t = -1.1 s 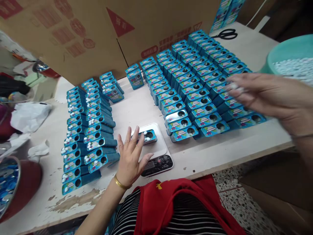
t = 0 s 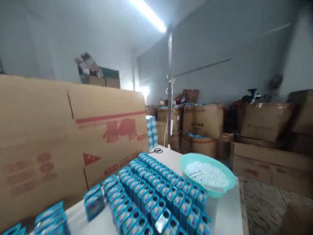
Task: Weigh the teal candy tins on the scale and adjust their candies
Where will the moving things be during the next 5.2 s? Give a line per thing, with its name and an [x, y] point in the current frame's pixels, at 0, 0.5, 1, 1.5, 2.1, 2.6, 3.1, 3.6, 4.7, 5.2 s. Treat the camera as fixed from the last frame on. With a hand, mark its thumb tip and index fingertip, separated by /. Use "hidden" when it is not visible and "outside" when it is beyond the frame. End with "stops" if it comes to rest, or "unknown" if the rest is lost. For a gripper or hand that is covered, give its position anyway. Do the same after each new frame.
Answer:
teal candy tin: [54, 227] [54, 227] [54, 227] [54, 227] [54, 227] [54, 227] [54, 227] [54, 227] outside outside

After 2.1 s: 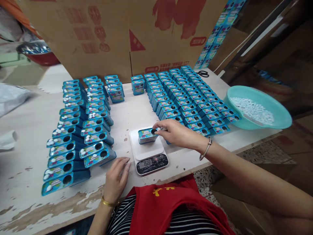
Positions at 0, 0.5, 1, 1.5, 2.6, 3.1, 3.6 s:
teal candy tin: [116, 94] [116, 94] [116, 94] [116, 94] [113, 93] [127, 104] [148, 133]
handful of white candies: [174, 144] [162, 128] [177, 147] hidden hidden [185, 162] [190, 162]
left hand: [129, 165]/[131, 161] [131, 162]/[133, 159] [132, 158]/[134, 155] [135, 153]/[137, 150] [129, 88]/[127, 83] [131, 103]/[128, 104] [158, 137]/[154, 125]
right hand: [156, 132]/[152, 132] [162, 126]/[158, 126] [173, 140]/[174, 144] [155, 124]/[159, 132] unknown

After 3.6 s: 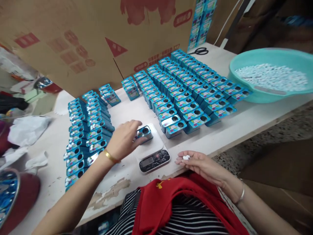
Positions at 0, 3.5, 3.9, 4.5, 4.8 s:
handful of white candies: [186, 157] hidden [194, 84] hidden hidden
left hand: [147, 138]/[141, 128] [133, 158]/[132, 150] [132, 159]/[132, 151] [129, 165]/[130, 159] [129, 164]/[132, 159]

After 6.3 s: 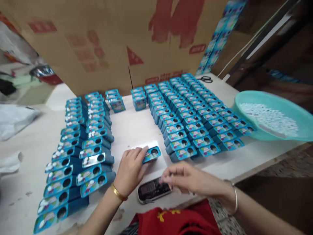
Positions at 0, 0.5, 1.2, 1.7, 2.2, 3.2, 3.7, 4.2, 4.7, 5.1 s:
teal candy tin: [151, 155] [141, 104] stops
teal candy tin: [116, 104] [116, 104] [134, 127] [151, 151] stops
handful of white candies: hidden hidden [188, 185] [196, 199] [180, 162] hidden hidden hidden hidden hidden
left hand: [149, 162]/[147, 146] [139, 104]/[138, 98] [137, 128]/[133, 127] [153, 156]/[146, 143] [134, 197]/[133, 192] [157, 167]/[156, 149] unknown

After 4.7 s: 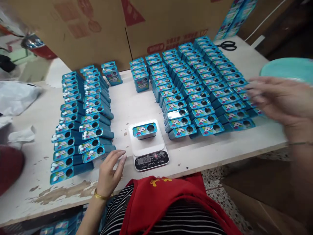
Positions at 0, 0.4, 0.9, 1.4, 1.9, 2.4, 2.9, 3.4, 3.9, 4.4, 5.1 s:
teal candy tin: [145, 131] [145, 131] [145, 131] [145, 131] [145, 131] [145, 131] [145, 131] [145, 131] [145, 131] [145, 131] [144, 103]
handful of white candies: hidden hidden hidden [155, 119] [177, 150] [173, 142] [169, 134] [172, 140] [175, 147] [186, 164] [182, 165]
left hand: [125, 158]/[128, 154] [125, 169]/[127, 165] [125, 165]/[127, 162] [127, 162]/[129, 160] [129, 161]/[131, 159] [129, 160]/[131, 158] [129, 159]/[131, 157] [128, 158]/[131, 157] [126, 157]/[128, 154] [144, 137]/[142, 121] [146, 104]/[146, 95]
right hand: [243, 84]/[240, 88] [149, 129]/[145, 130] [148, 130]/[147, 130] [146, 123]/[145, 120] [170, 143]/[170, 143] [155, 132]/[159, 138] [160, 125]/[156, 126] [161, 130]/[162, 135] [165, 134]/[163, 140] [183, 154]/[180, 156] [176, 153]/[175, 162]

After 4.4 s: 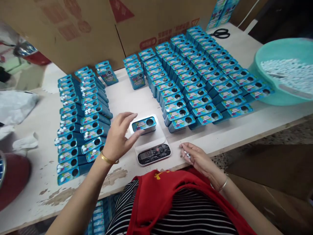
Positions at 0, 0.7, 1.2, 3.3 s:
teal candy tin: [144, 125] [141, 98] [144, 122] [133, 82]
teal candy tin: [108, 75] [108, 75] [108, 75] [108, 82]
handful of white candies: [187, 155] [183, 156] [159, 136] [180, 153]
left hand: [143, 132]/[139, 116] [143, 100]/[142, 91] [143, 128]/[147, 115] [109, 81]/[108, 83]
right hand: [183, 145]/[181, 148] [176, 144]/[176, 154] [160, 122]/[153, 129] [176, 142]/[173, 147]

